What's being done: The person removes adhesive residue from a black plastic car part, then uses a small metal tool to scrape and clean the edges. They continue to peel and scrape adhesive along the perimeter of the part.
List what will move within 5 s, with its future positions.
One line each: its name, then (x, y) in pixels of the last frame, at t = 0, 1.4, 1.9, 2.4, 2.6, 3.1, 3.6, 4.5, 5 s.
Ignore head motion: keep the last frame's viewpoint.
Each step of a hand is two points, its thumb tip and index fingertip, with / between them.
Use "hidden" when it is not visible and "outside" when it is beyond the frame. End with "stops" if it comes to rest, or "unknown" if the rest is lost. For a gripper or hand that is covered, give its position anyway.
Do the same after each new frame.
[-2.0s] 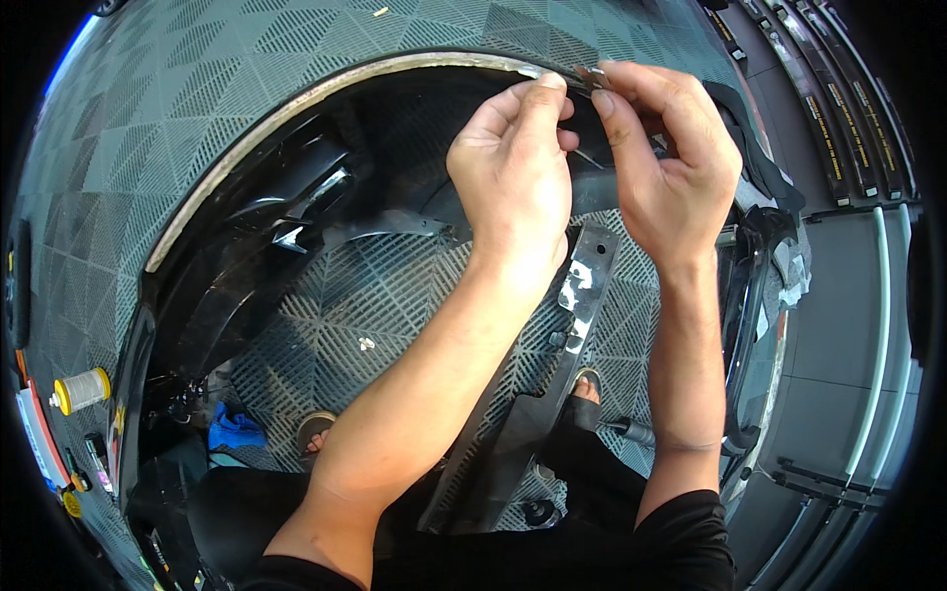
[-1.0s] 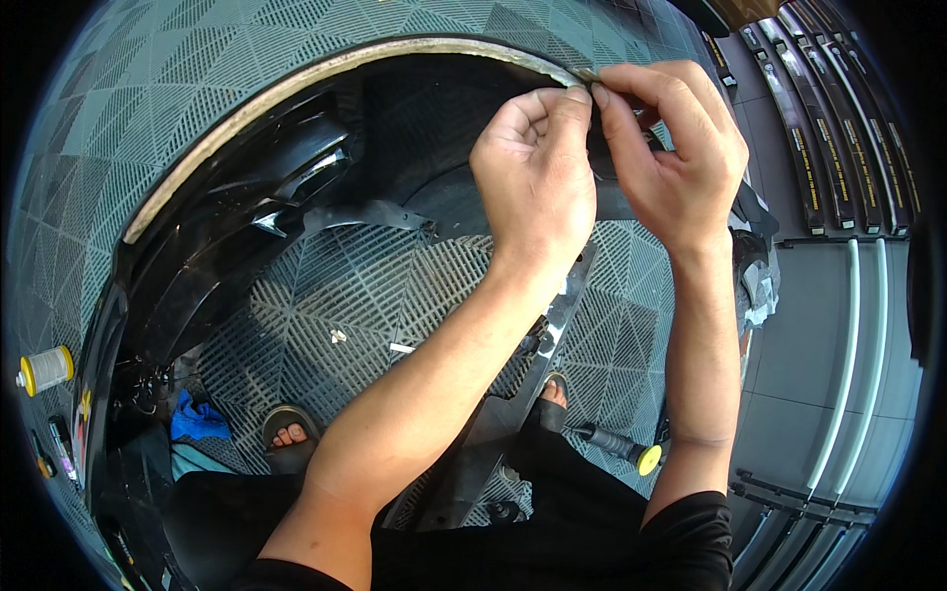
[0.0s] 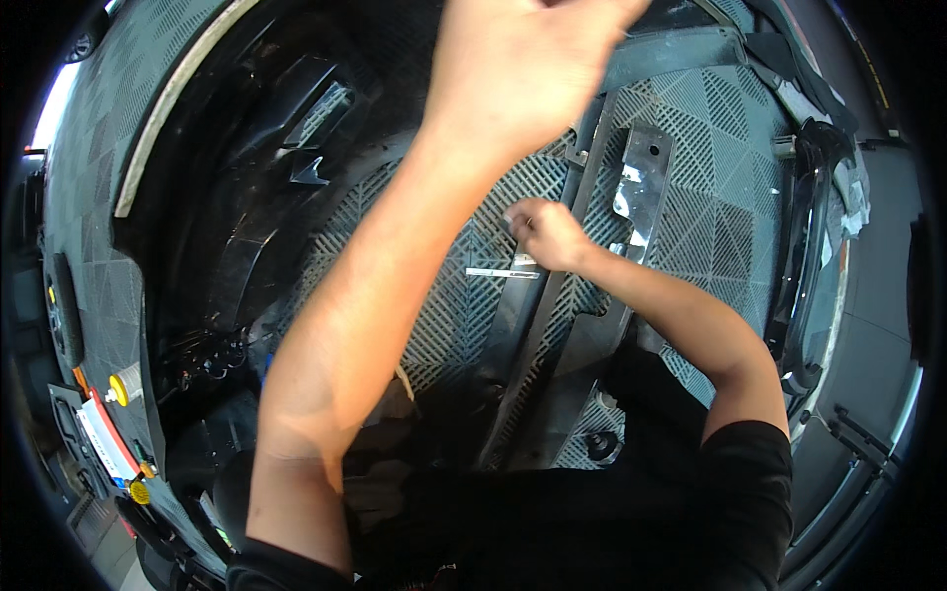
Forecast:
slim silver utility knife: (502, 273) (409, 166) (358, 80) (195, 132) (195, 105) (201, 8) (141, 127) (123, 154) (111, 168)
left hand: outside/(622, 23) (441, 157)/(436, 152) (442, 74)/(425, 67) (184, 216)/(194, 160) (170, 219)/(179, 160) (160, 200)/(172, 159) (154, 201)/(161, 168) (152, 203)/(158, 167) (122, 326)/(124, 269)
right hand: (519, 228)/(510, 218) (457, 183)/(432, 160) (472, 86)/(422, 52) (336, 75)/(330, 43) (311, 72)/(330, 11) outside outside/(179, 34) (217, 24)/(160, 55) (209, 26)/(143, 73)

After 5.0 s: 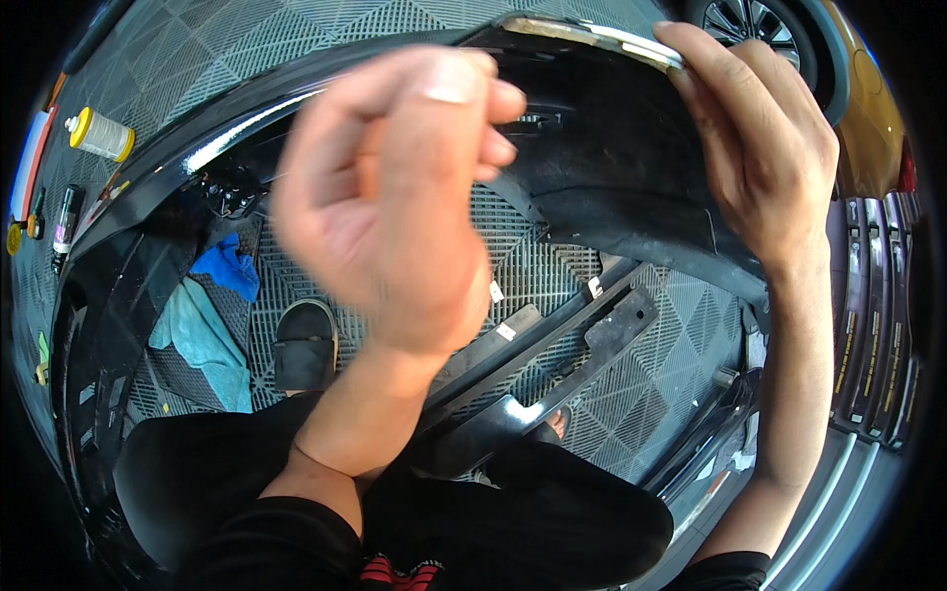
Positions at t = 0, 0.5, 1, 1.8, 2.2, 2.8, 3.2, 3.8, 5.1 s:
slim silver utility knife: (629, 41) (633, 37) (627, 43) (624, 34) (625, 35) (734, 118) (641, 329) (552, 281) hidden
left hand: (421, 66)/(463, 41) (525, 37)/(512, 7) (527, 37)/(517, 8) (515, 35)/(511, 1) (490, 47)/(492, 5) (478, 47)/outside (565, 325)/(575, 312) (482, 294)/(493, 287) (628, 216)/(657, 207)
right hand: (686, 77)/(657, 32) (688, 79)/(673, 33) (676, 73)/(644, 27) (690, 75)/(664, 24) (693, 66)/(646, 23) (742, 143)/(738, 111) (646, 339)/(661, 357) (562, 295)/(561, 297) (598, 226)/(606, 212)

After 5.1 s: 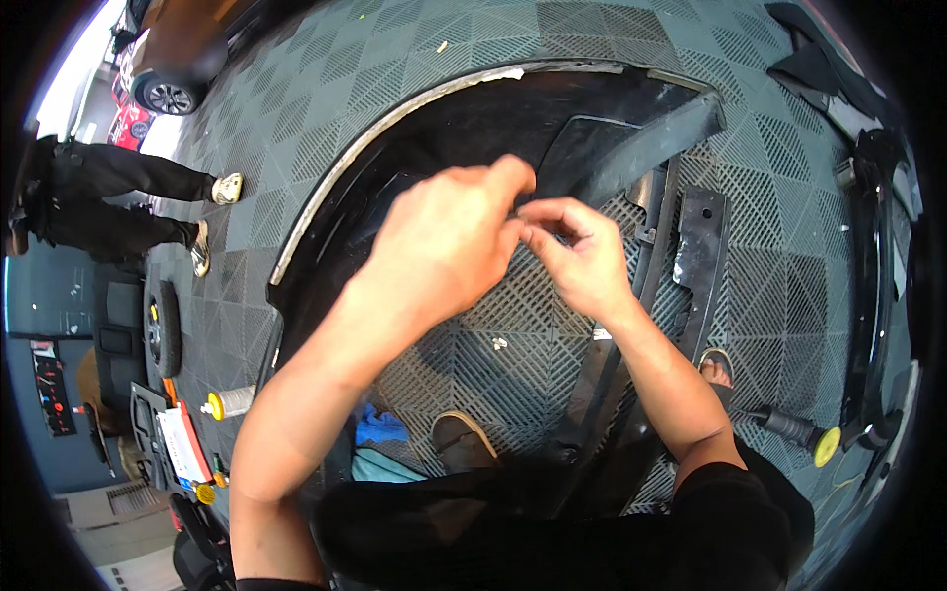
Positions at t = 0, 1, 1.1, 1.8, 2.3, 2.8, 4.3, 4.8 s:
small metal razor blade: hidden (532, 80) (533, 75) (505, 77) (532, 83) (521, 83) (495, 89) (492, 92)
left hand: (502, 220)/(511, 187) (503, 72)/(503, 58) (498, 70)/(497, 54) (487, 63)/(485, 41) (494, 74)/(494, 52) (495, 73)/(495, 51) (507, 68)/(511, 70) (510, 65)/(516, 66)
right hand: (524, 231)/(523, 212) (526, 98)/(545, 84) (525, 94)/(548, 86) (512, 88)/(531, 81) (521, 100)/(541, 92) (520, 91)/(536, 90) (512, 92)/(517, 97) (513, 97)/(519, 100)

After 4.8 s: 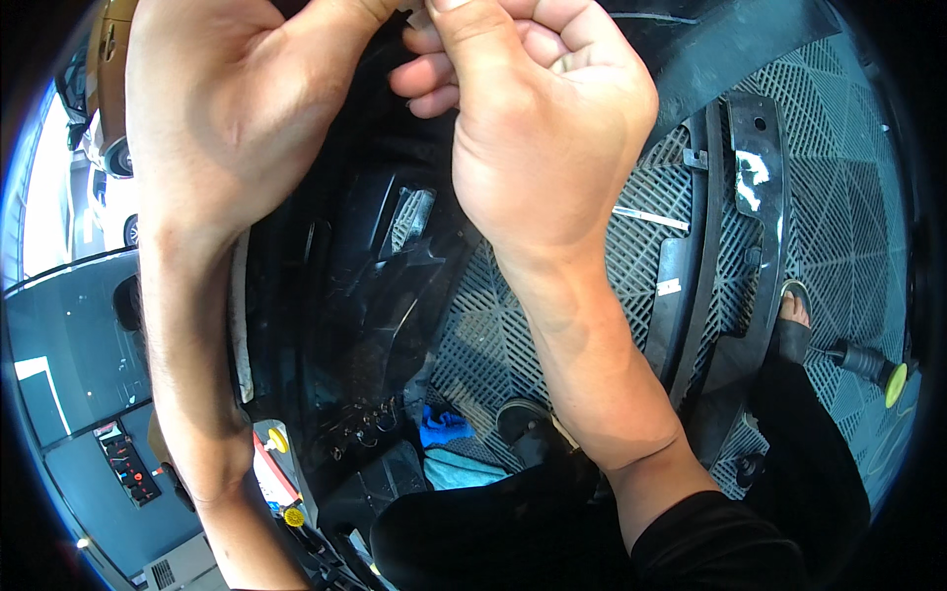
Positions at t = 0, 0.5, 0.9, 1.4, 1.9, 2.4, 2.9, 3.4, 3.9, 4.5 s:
small metal razor blade: (420, 16) (427, 15) (425, 5) (428, 2) (421, 2) (548, 30) (540, 34) (430, 166) (467, 185) hidden
left hand: outside outside outside outside outside outside outside (407, 156)/(407, 207) (429, 221)/(425, 203) (421, 452)/(395, 402)
right hand: (458, 10)/(474, 14) (471, 16)/(487, 17) (492, 23)/(504, 19) (465, 16)/(482, 10) (455, 1)/outside (561, 36)/(568, 31) (539, 55)/(551, 31) (467, 197)/(472, 185) (474, 233)/(475, 166) (660, 303)/(635, 297)

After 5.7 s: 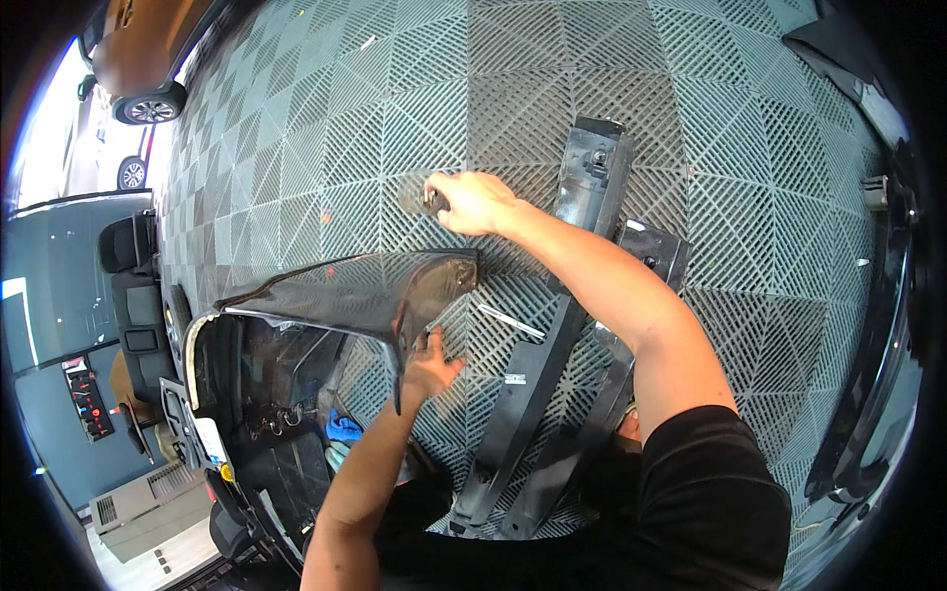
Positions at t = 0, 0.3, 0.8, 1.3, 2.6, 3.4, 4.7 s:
clear plastic cup of small parts: (422, 197) (443, 188) (564, 256) (453, 367) (438, 364) (439, 364) (466, 361)
left hand: (464, 361)/(433, 327) (443, 358)/(423, 316) (408, 411)/(405, 366) (456, 401)/(442, 337) (439, 410)/(445, 375) (436, 412)/(444, 375) (457, 393)/(455, 364)
right hand: (444, 211)/(442, 199) (465, 201)/(458, 195) (575, 279)/(571, 259) (467, 403)/(457, 394) (482, 382)/(488, 357) (482, 383)/(485, 362) (491, 378)/(494, 360)

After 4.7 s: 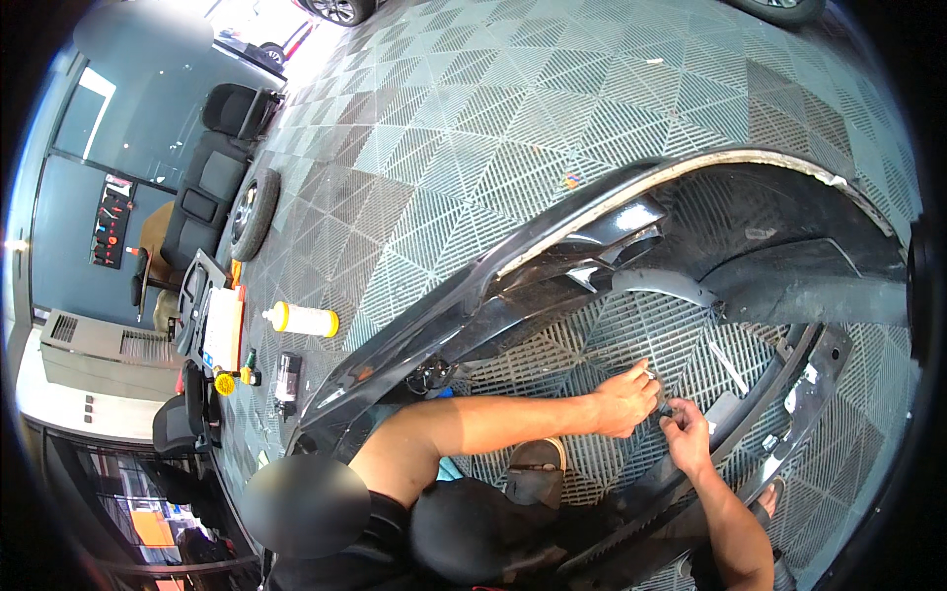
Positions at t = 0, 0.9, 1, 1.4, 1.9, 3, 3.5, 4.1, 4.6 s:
clear plastic cup of small parts: (651, 396) (641, 388) (641, 388) (641, 392) (635, 393) (629, 395) (633, 392) stops
left hand: (629, 426)/(643, 395) (611, 412)/(628, 378) (619, 419)/(638, 383) (627, 417)/(646, 380) (619, 416)/(640, 389) (618, 419)/(630, 385) (625, 394)/(621, 377) (622, 392)/(622, 380) (627, 394)/(625, 388)
right hand: (663, 422)/(669, 405) (669, 419)/(675, 403) (666, 419)/(672, 402) (647, 424)/(664, 394) (645, 419)/(664, 388) (636, 420)/(657, 388) (643, 416)/(659, 385) stops

